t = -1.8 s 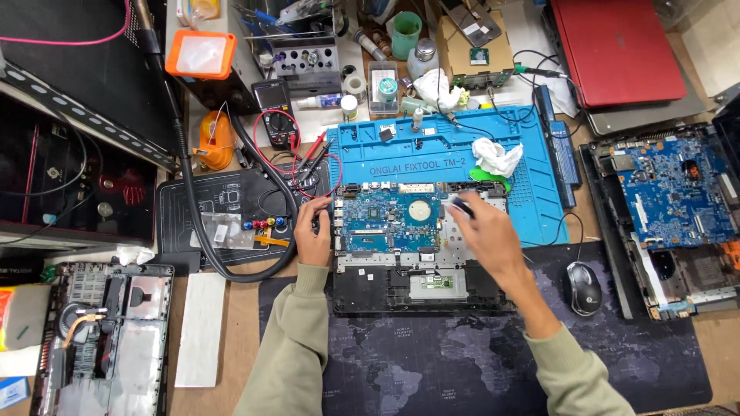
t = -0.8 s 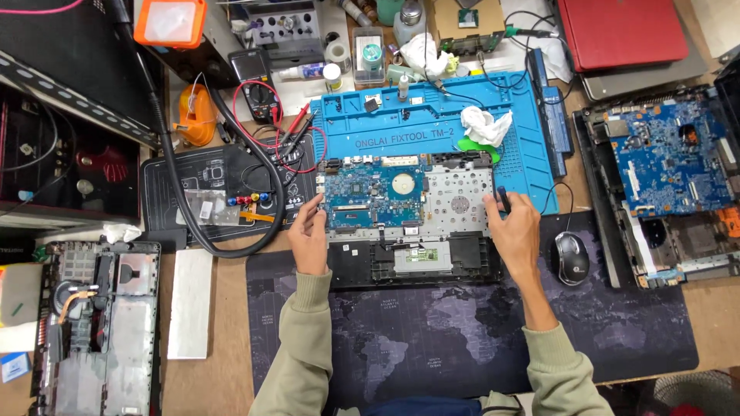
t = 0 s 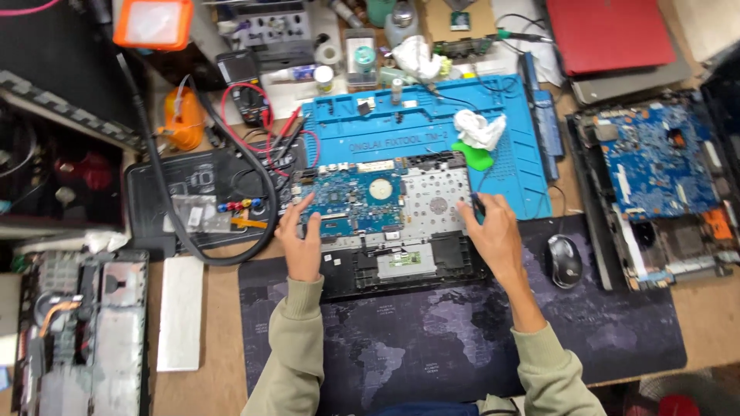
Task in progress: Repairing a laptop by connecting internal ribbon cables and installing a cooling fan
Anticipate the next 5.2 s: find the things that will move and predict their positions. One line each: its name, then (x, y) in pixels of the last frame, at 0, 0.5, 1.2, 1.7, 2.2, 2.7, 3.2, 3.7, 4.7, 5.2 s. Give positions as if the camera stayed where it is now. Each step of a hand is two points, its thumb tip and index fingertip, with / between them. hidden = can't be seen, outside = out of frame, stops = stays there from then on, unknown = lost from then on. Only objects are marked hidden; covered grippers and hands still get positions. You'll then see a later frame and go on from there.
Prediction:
black-handled screwdriver: (479, 207) (378, 211) (133, 272) (97, 290) (115, 285) (120, 284) (111, 270) (285, 206) (426, 210) hidden
laptop cooling fan: (53, 309) (53, 309) (53, 309) (53, 309) (69, 299) (57, 312) (72, 303) (249, 229) (376, 212) (385, 201)
copper heat pipe heatsink: (53, 312) (53, 312) (53, 312) (53, 312) (70, 300) (51, 308) (43, 308) (218, 217) (329, 227) (352, 228)
left hand: (319, 217)/(314, 196) (300, 227)/(297, 210) (63, 319)/(55, 306) (80, 304)/(34, 302) (89, 307)/(49, 296) (65, 318)/(26, 313) (73, 298)/(47, 316) (230, 222)/(228, 231) (351, 222)/(357, 217) (373, 223)/(368, 218)
right hand: (462, 204)/(476, 198) (364, 212)/(369, 217) (118, 290)/(134, 281) (107, 310)/(98, 279) (121, 307)/(112, 276) (128, 307)/(116, 279) (91, 293)/(74, 269) (253, 227)/(255, 215) (405, 207)/(392, 207) (382, 231)/(385, 184)

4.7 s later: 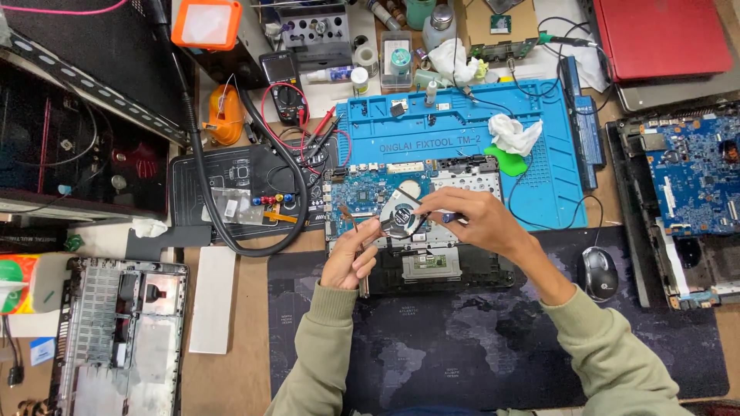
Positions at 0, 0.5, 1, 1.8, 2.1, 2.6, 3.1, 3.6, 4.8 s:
black-handled screwdriver: (452, 217) hidden hidden hidden hidden hidden (469, 156) (520, 187) (528, 214)
laptop cooling fan: (401, 216) (410, 207) (408, 190) stops
copper heat pipe heatsink: (354, 229) (374, 231) (344, 220) (344, 217) (351, 214) (344, 218) (353, 210) (375, 207) (372, 184)
left hand: (375, 225)/(382, 220) (397, 227)/(393, 222) (368, 215)/(365, 204) (364, 218)/(368, 206) (365, 217)/(371, 208) (362, 218)/(369, 209) (361, 218)/(370, 208) (372, 218)/(380, 209) (330, 211)/(339, 203)
right hand: (430, 213)/(418, 213) (406, 235)/(411, 189) (409, 213)/(413, 171) (407, 212)/(409, 175) (413, 211)/(408, 175) (411, 210)/(403, 166) (465, 165)/(465, 159) (519, 187)/(530, 176) (410, 183)/(404, 167)

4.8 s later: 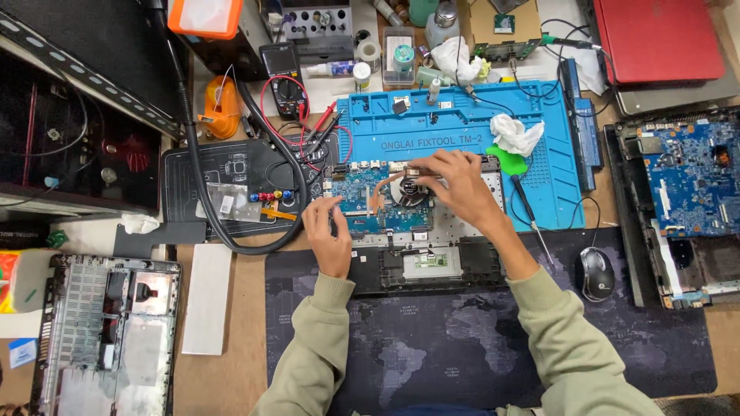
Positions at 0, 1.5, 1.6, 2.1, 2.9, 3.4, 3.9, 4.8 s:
laptop cooling fan: (408, 190) (410, 186) (410, 186) (422, 181) (474, 122) stops
left hand: (333, 207)/(343, 200) (353, 209)/(352, 201) stops
right hand: (416, 181)/(410, 164) (405, 204)/(414, 169) (404, 211)/(414, 171) (413, 203)/(426, 164) (449, 129)/(473, 104) (407, 163)/(399, 156) (411, 167)/(407, 159) (411, 167)/(406, 159)

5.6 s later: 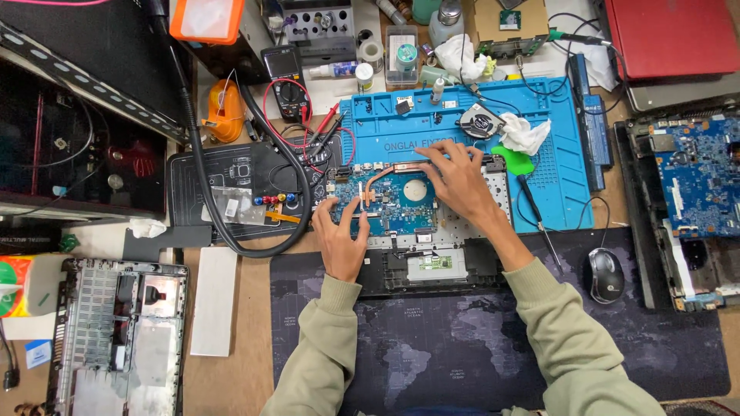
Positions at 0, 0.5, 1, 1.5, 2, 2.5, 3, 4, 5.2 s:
black-handled screwdriver: (536, 216) (528, 195) (543, 186) (552, 183) (507, 190) (496, 190) (538, 139) (546, 135) (526, 186)
laptop cooling fan: (479, 122) (479, 122) (479, 122) (479, 122) (479, 122) (479, 122) (479, 122) (529, 140) (531, 144)
left hand: (360, 214)/(356, 201) (380, 218)/(370, 194) (381, 218)/(370, 196) (380, 217)/(370, 195) (381, 218)/(369, 195) (381, 218)/(369, 196) (383, 219)/(372, 198) (384, 220)/(372, 199) (450, 132)/(460, 124)
right hand: (421, 166)/(420, 153) (529, 197)/(537, 182) (544, 190)/(543, 181) (553, 181)/(530, 180) (519, 176)/(501, 184) (513, 184)/(502, 184) (518, 135)/(517, 156) (506, 155)/(545, 140) (550, 172)/(545, 167)

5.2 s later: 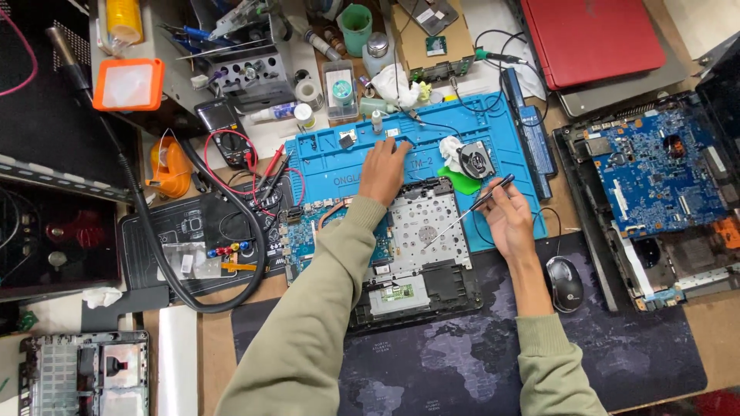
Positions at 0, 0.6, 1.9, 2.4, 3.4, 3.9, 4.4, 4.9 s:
black-handled screwdriver: (476, 205) (475, 207) (454, 212) (419, 240) (415, 242) (417, 228) (327, 219) (311, 225)
left hand: (399, 158)/(408, 149) (396, 152)/(401, 148) (356, 242)/(353, 241) (352, 263)/(344, 266) (348, 266)/(341, 266) (308, 249)/(299, 237) (319, 244)/(310, 227) (318, 244)/(310, 226)
right hand: (497, 189)/(492, 183) (498, 189)/(494, 185) (479, 205)/(479, 198) (443, 234)/(440, 226) (434, 239)/(439, 228) (433, 226)/(473, 205) (335, 223)/(336, 207) (324, 227)/(316, 213)

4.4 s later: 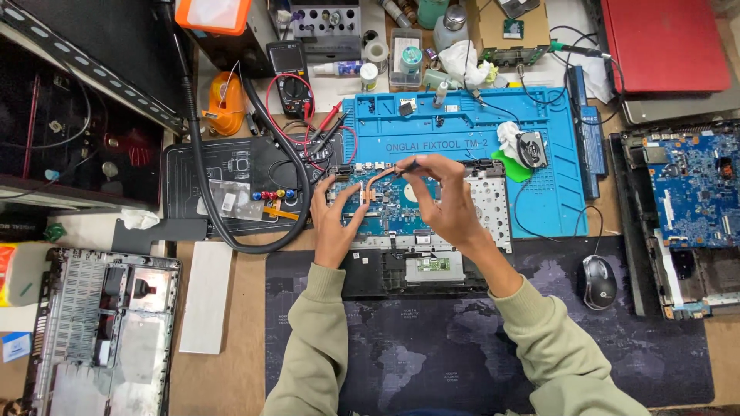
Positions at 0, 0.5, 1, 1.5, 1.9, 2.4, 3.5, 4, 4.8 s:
black-handled screwdriver: (405, 169) (385, 173) (385, 178) (380, 175) (394, 172) (409, 174) (518, 165) (526, 165) (531, 163)
left hand: (366, 203)/(359, 185) (365, 204)/(360, 185) (364, 203)/(359, 183) (365, 204)/(360, 185) (365, 204)/(360, 185) (366, 204)/(360, 185) (381, 179)/(378, 173) (458, 131)/(465, 125) (461, 125)/(464, 122)
right hand: (408, 175)/(420, 156) (394, 178)/(396, 160) (387, 186)/(391, 171) (390, 181)/(390, 164) (393, 181)/(404, 167) (402, 182)/(423, 165) (520, 172)/(521, 157) (528, 172)/(525, 159) (530, 170)/(529, 157)

